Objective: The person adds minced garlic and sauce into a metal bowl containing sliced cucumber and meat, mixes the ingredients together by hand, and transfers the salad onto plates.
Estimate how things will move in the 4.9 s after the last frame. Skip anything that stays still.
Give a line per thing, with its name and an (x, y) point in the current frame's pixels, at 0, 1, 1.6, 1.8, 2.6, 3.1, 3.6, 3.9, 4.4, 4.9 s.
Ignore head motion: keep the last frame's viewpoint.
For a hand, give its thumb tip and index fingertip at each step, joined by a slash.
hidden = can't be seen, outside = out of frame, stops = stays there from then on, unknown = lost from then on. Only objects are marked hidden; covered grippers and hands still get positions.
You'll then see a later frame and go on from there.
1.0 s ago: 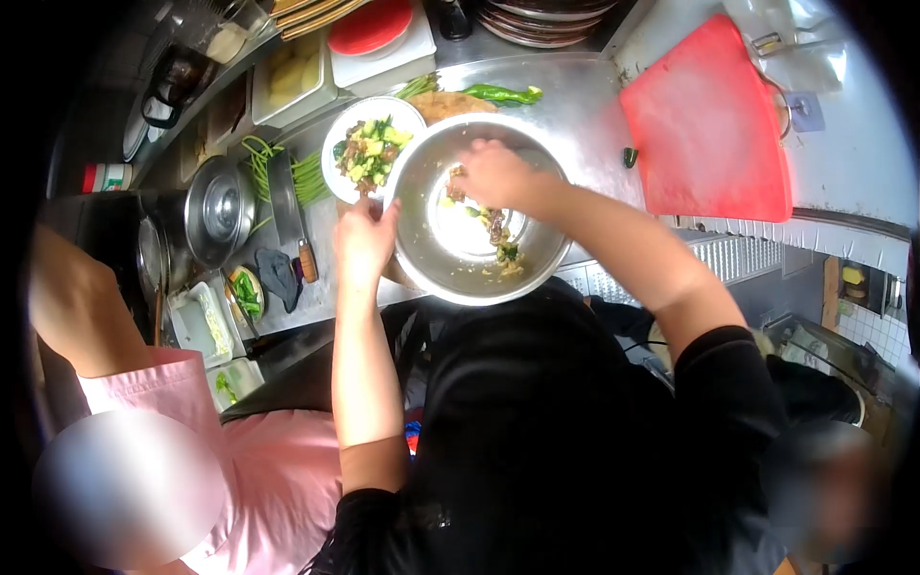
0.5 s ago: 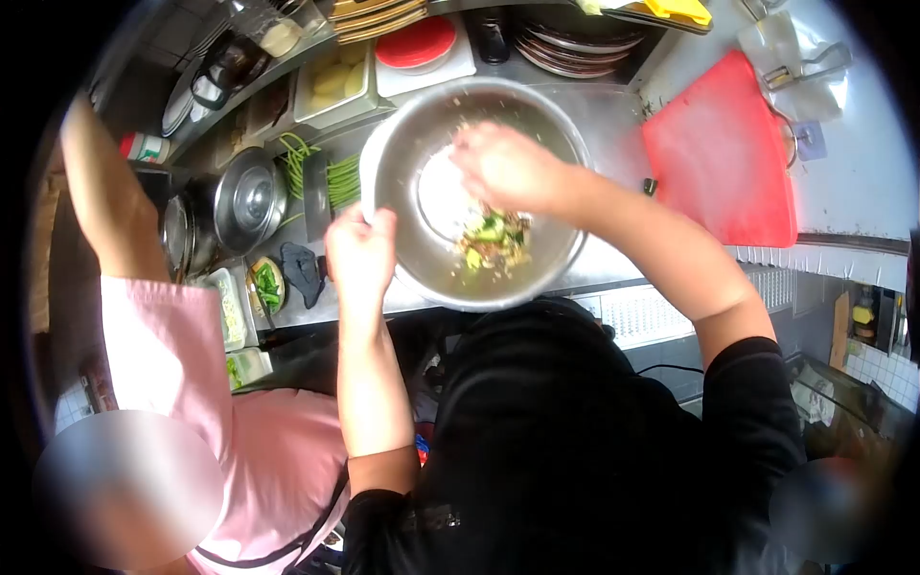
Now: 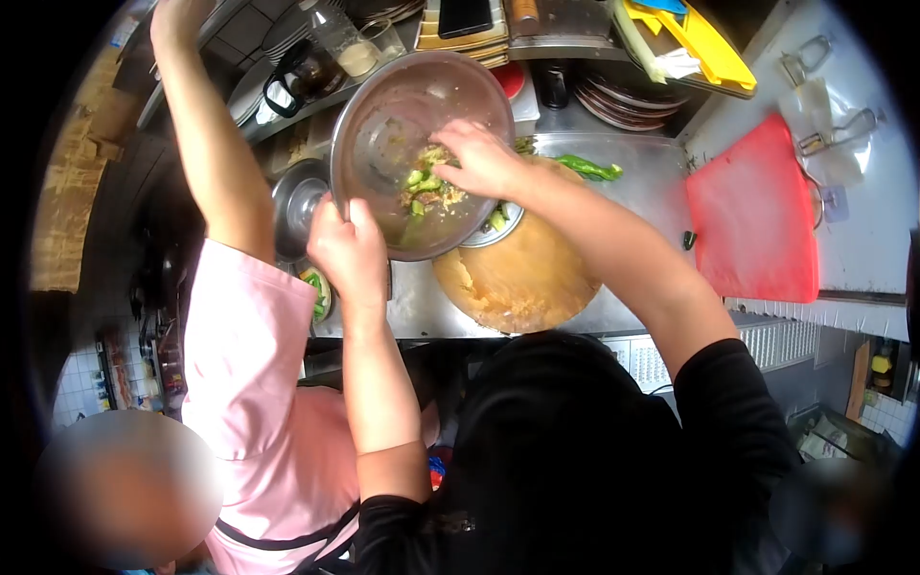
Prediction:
large stainless steel mixing bowl: (423, 155) (424, 152) (417, 146) (412, 147) (405, 133) (415, 138) (427, 144) (435, 136) (422, 154) (402, 143)
handful of cucumber and meat salad: (430, 184) (438, 184) (446, 185) (455, 198) (489, 194) (489, 194) (489, 194) (489, 194) (489, 194) (480, 199)
left hand: (352, 197)/(352, 203) (369, 193)/(364, 194) (365, 192)/(362, 200) (362, 194)/(357, 202) (341, 194)/(330, 180) (354, 190)/(349, 186) (374, 186)/(367, 205) (370, 192)/(364, 190) (355, 207)/(353, 209) (343, 201)/(341, 204)
right hand: (436, 173)/(429, 145) (440, 191)/(432, 176) (462, 194)/(449, 180) (466, 195)/(455, 182) (385, 128)/(374, 106) (421, 163)/(417, 154) (465, 197)/(448, 184) (431, 240)/(397, 204) (468, 227)/(460, 182) (470, 233)/(466, 188)

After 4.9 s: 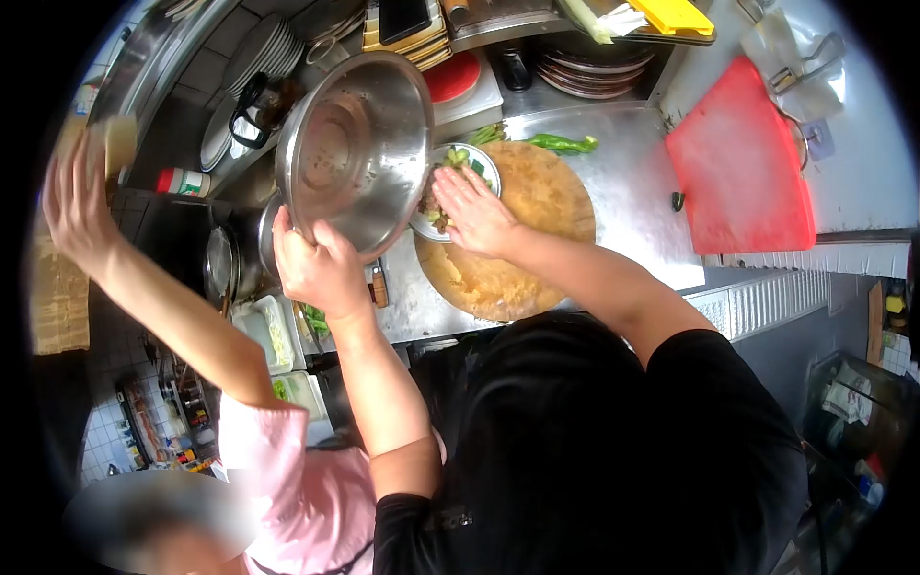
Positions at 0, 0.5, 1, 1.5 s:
large stainless steel mixing bowl: (355, 157) (344, 159) (343, 170) (365, 190)
left hand: (310, 222)/(309, 225) (304, 225)/(301, 228) (308, 234)/(300, 236) (316, 261)/(314, 256)
right hand: (447, 228)/(435, 186) (458, 215)/(450, 176) (454, 198)/(426, 173) (499, 181)/(481, 159)

